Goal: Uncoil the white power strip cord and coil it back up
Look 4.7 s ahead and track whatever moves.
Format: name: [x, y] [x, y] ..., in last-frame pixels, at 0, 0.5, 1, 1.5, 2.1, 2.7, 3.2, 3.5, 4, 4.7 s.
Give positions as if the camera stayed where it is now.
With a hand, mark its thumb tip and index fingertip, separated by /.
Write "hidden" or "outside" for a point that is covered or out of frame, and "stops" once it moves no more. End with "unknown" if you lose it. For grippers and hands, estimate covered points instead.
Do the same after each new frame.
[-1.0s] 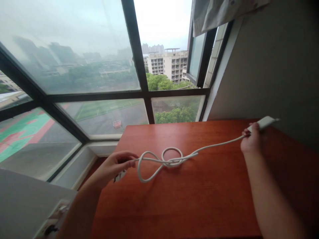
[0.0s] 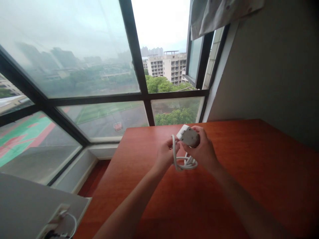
white power strip with cord: [188, 137] [178, 143] [190, 143] [183, 149] [186, 144] [182, 147] [169, 148] [169, 151] [197, 124] [200, 132]
left hand: [183, 146]/[183, 140] [181, 148]/[181, 146] [157, 155]/[159, 154] [169, 163]/[171, 160] [167, 155]/[168, 151] [169, 159]/[173, 147] [178, 170]/[188, 160] [175, 172]/[185, 163] [171, 167]/[181, 156] [159, 148]/[156, 146]
right hand: [184, 142]/[191, 130] [179, 149]/[180, 136] [191, 151]/[189, 140] [182, 156]/[183, 145] [190, 151]/[187, 145] [184, 154]/[181, 147] [180, 149]/[176, 139] [168, 157]/[171, 151] [197, 118]/[198, 123] [195, 130]/[196, 134]

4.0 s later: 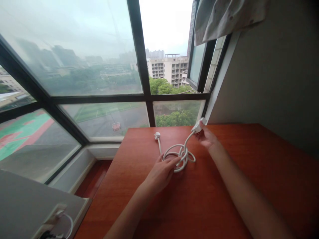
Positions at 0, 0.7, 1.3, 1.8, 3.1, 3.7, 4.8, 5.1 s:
white power strip with cord: [199, 126] [201, 134] [200, 132] [203, 129] [195, 131] [195, 151] [196, 149] [193, 149]
left hand: [173, 167]/[183, 157] [161, 149]/[157, 147] [165, 151]/[173, 148] [163, 158]/[173, 152] [165, 158]/[172, 149] [166, 156]/[172, 147] [182, 153]/[178, 152] [184, 152]/[180, 151]
right hand: [199, 120]/[200, 126] [197, 132]/[197, 136] [195, 133]/[195, 136] [196, 132]/[198, 132] [201, 131]/[197, 133] [196, 155]/[197, 149] [200, 149]/[199, 144] [197, 149]/[196, 145]

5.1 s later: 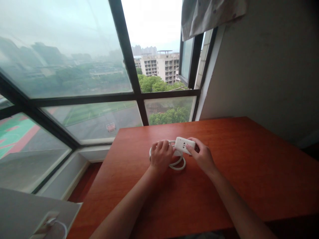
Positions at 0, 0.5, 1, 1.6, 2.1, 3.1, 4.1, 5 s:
white power strip with cord: [184, 145] [184, 144] [183, 145] [184, 145] [184, 144] [181, 152] [176, 152] [177, 156]
left hand: [175, 149]/[171, 149] [175, 150]/[172, 149] [176, 153]/[171, 150] [173, 153]/[174, 146] [160, 158]/[161, 148] [174, 169]/[176, 167] [175, 157]/[176, 155] [164, 163]/[162, 147]
right hand: [188, 146]/[187, 141] [188, 143]/[184, 142] [187, 144]/[182, 142] [188, 144]/[186, 144] [189, 146]/[190, 140] [186, 163]/[187, 147] [189, 160]/[179, 149] [192, 145]/[187, 137]

